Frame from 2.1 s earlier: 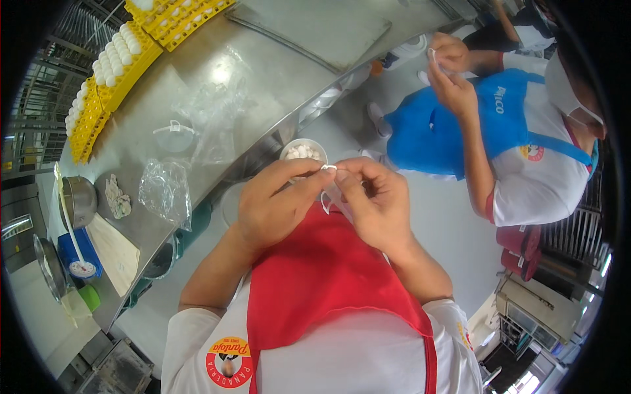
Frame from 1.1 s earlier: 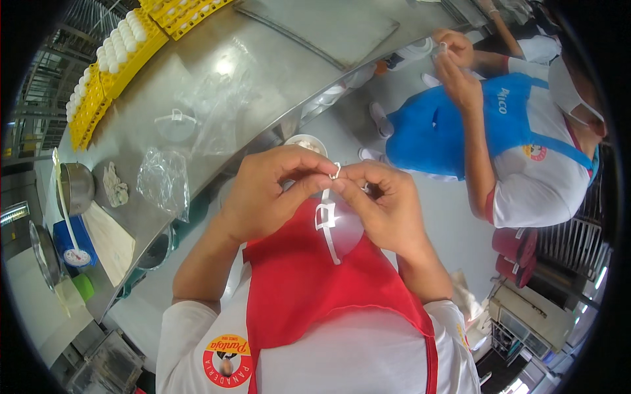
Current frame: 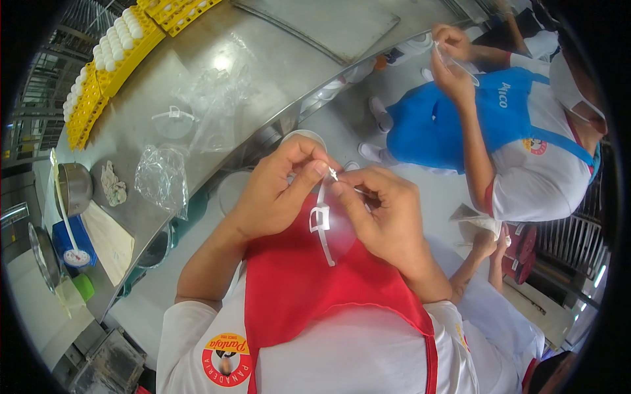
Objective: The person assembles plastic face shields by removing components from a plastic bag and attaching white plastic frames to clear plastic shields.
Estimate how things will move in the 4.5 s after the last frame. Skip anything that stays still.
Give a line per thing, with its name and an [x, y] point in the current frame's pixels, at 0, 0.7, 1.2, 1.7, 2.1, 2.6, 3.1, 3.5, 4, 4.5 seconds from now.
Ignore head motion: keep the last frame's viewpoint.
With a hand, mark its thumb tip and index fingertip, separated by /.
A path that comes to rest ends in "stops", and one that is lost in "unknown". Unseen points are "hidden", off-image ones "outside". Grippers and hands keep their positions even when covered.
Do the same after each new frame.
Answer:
clear plastic face shield with white frame and elastic loops: [331, 220] [331, 221] [327, 226] [336, 224] [336, 220] [336, 218] [337, 226] [339, 230] [338, 226] [335, 226]
left hand: [321, 167]/[324, 164] [330, 170]/[333, 167] [330, 173]/[328, 168] [316, 172]/[322, 176] [308, 166]/[314, 169] [322, 164]/[322, 163] [336, 171]/[337, 162] [335, 187]/[333, 181] [336, 187]/[335, 181] [330, 167]/[311, 151]
right hand: [342, 189]/[343, 183] [347, 182]/[351, 173] [350, 183]/[355, 177] [367, 182]/[373, 179] [378, 177]/[383, 179] [374, 187]/[378, 186] [348, 198]/[356, 194] [349, 197]/[357, 192] [349, 194]/[350, 183] [352, 186]/[357, 184]

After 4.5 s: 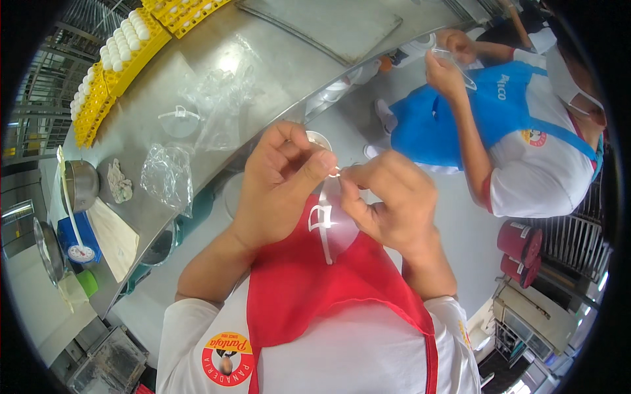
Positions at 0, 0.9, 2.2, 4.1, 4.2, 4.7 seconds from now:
left hand: [327, 159]/[309, 144] [327, 182]/[295, 148] [327, 175]/[305, 162] [332, 183]/[334, 175] [333, 182]/[332, 177] [332, 171]/[332, 169]
right hand: [350, 179]/[354, 176] [343, 178]/[353, 175] [349, 183]/[353, 174] [345, 186]/[350, 180] [345, 189]/[349, 181] [351, 192]/[356, 183]

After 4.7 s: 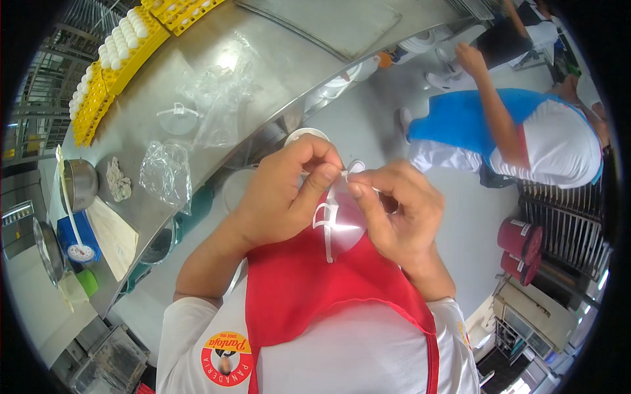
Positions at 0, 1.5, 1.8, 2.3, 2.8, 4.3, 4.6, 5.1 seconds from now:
clear plastic face shield with white frame and elastic loops: [338, 217] [338, 209] [341, 211] [322, 194] [329, 182] [459, 176] stops
left hand: [333, 167]/[332, 165] [317, 227]/[333, 186] [314, 249]/[338, 246] [302, 234]/[315, 233] [324, 213]/[331, 213] [435, 152]/[436, 150] [443, 150]/[439, 145] [440, 142]/[441, 137]
right hand: [352, 188]/[357, 179] [364, 166]/[360, 170] [371, 155]/[364, 163] [358, 173]/[338, 161] [371, 169]/[375, 159] [452, 151]/[447, 145] [457, 153]/[454, 145] [449, 148]/[454, 142]

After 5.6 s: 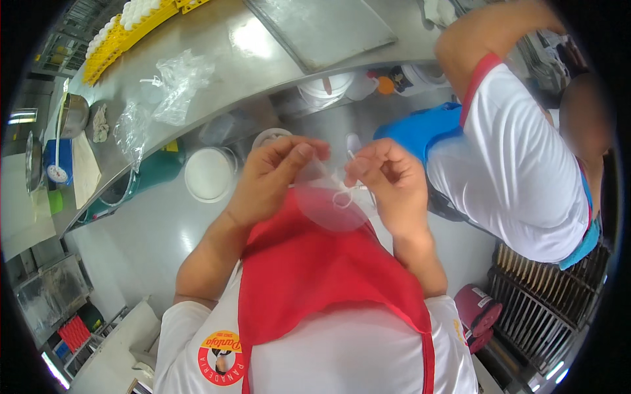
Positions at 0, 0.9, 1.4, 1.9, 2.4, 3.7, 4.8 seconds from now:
clear plastic face shield with white frame and elastic loops: [330, 200] [335, 185] [331, 193] [330, 196] [337, 202] [341, 204] [343, 188]
left hand: [305, 148]/[320, 149] [331, 130]/[340, 124] [334, 153]/[340, 137] [334, 153]/[337, 141] [340, 153]/[337, 144] [346, 152]/[337, 144] [336, 162]/[336, 153]
right hand: [352, 166]/[353, 158] [344, 152]/[345, 141] [351, 152]/[353, 144] [353, 156]/[356, 150] [358, 156]/[358, 138] [365, 157]/[361, 144] [357, 164]/[361, 155]

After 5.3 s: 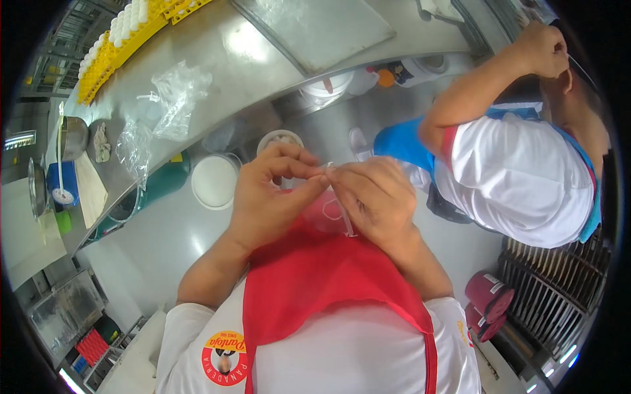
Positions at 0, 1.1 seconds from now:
clear plastic face shield with white frame and elastic loops: [330, 208] [215, 223]
left hand: [321, 183]/[316, 174] [213, 199]/[215, 193]
right hand: [339, 183]/[340, 173] [226, 208]/[224, 205]

